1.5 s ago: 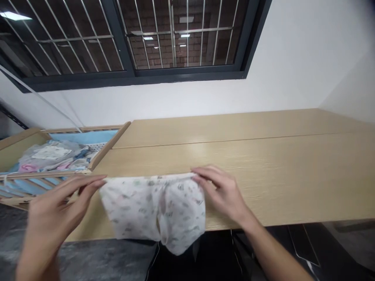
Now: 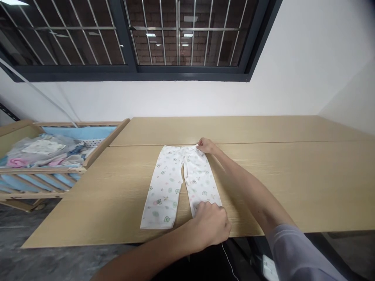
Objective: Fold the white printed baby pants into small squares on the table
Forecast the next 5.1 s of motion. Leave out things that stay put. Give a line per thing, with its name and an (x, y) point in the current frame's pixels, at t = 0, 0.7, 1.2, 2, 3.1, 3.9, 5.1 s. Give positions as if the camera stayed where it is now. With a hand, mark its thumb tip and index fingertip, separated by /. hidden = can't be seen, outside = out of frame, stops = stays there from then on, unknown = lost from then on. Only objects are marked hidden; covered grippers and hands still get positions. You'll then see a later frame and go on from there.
white printed baby pants: (183, 181) (167, 186) (163, 190) (164, 188) (170, 192) (172, 169) (173, 170)
left hand: (230, 221)/(223, 227) (160, 210)/(153, 233) (145, 228)/(144, 222) (169, 246)/(168, 223) (153, 248)/(165, 242) (166, 149)/(167, 152) (179, 193)/(171, 187)
right hand: (198, 148)/(199, 146) (170, 141)/(170, 136) (157, 147)/(158, 144) (156, 174)/(152, 162) (179, 243)/(170, 233) (176, 151)/(177, 148) (167, 172)/(159, 162)

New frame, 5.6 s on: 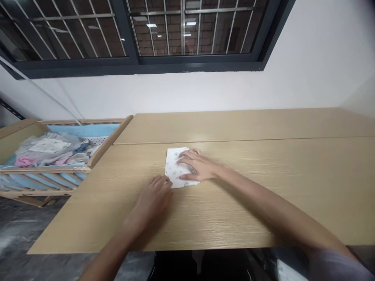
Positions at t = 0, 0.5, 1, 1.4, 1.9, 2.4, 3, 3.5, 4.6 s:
white printed baby pants: (180, 169) (180, 166) (180, 161) (179, 159) (180, 162) (183, 157) (187, 171) (184, 167) (187, 171)
left hand: (170, 191)/(171, 194) (166, 173)/(168, 176) (167, 156)/(168, 154) (188, 168)/(179, 152) (185, 172)/(177, 154) (174, 161)/(175, 157) (184, 173)/(176, 167) (198, 192)/(198, 186) (181, 169)/(172, 173)
right hand: (182, 178)/(176, 164) (192, 170)/(189, 173) (189, 150)/(188, 146) (180, 165)/(177, 152) (185, 165)/(183, 151) (191, 157)/(190, 147) (187, 157)/(189, 152) (181, 180)/(168, 173) (192, 156)/(190, 158)

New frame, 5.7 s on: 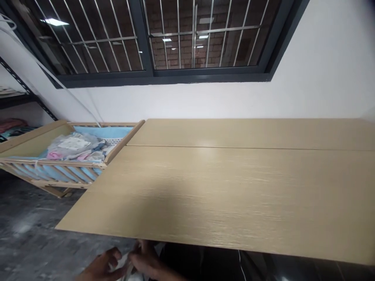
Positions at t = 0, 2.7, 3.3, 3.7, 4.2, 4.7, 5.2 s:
white printed baby pants: (130, 269) (159, 237) (193, 185) (193, 184) (196, 182) stops

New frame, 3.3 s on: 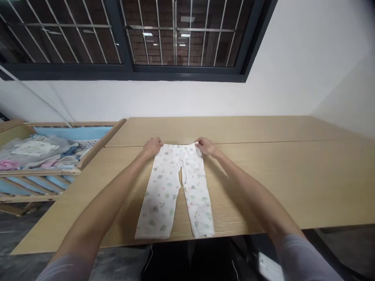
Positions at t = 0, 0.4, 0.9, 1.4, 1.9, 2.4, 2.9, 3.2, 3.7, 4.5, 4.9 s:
white printed baby pants: (179, 183) (179, 182) (181, 180) (181, 180) (181, 177) (185, 180) (182, 179) (182, 180) (182, 180) (163, 190) (160, 188)
left hand: (165, 144)/(162, 144) (183, 158)/(179, 156) (179, 181)/(176, 172) unknown
right hand: (197, 145)/(195, 144) (193, 148)/(195, 147) (192, 156)/(199, 155) (190, 153)/(190, 150) (205, 184)/(209, 185) (221, 188)/(239, 203) (195, 145)/(199, 147) (196, 148)/(197, 148) (193, 143)/(193, 142) (162, 149)/(161, 144) (158, 144)/(160, 141)

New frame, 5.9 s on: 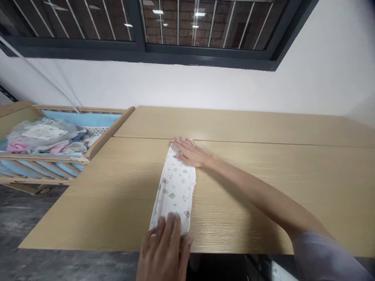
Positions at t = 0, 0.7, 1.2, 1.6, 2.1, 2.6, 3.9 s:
white printed baby pants: (175, 187) (184, 193) (182, 163) (185, 162) (182, 161) (182, 161) (181, 154)
left hand: (182, 242)/(181, 220) (169, 250)/(186, 252) (174, 143)/(177, 146) (184, 155)/(179, 156) (191, 186)/(184, 179) (179, 182)/(178, 178) (186, 159)/(179, 144)
right hand: (176, 156)/(172, 146) (202, 251)/(191, 243) (188, 144)/(185, 143) (187, 142)/(183, 137) (176, 160)/(169, 151) (186, 168)/(182, 159) (183, 156)/(179, 147)

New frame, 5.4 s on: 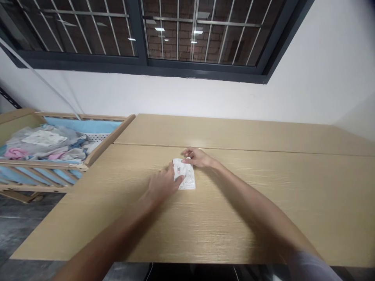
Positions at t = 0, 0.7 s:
left hand: (182, 176)/(175, 170) (199, 197)/(190, 186)
right hand: (181, 161)/(182, 154) (184, 171)/(174, 162)

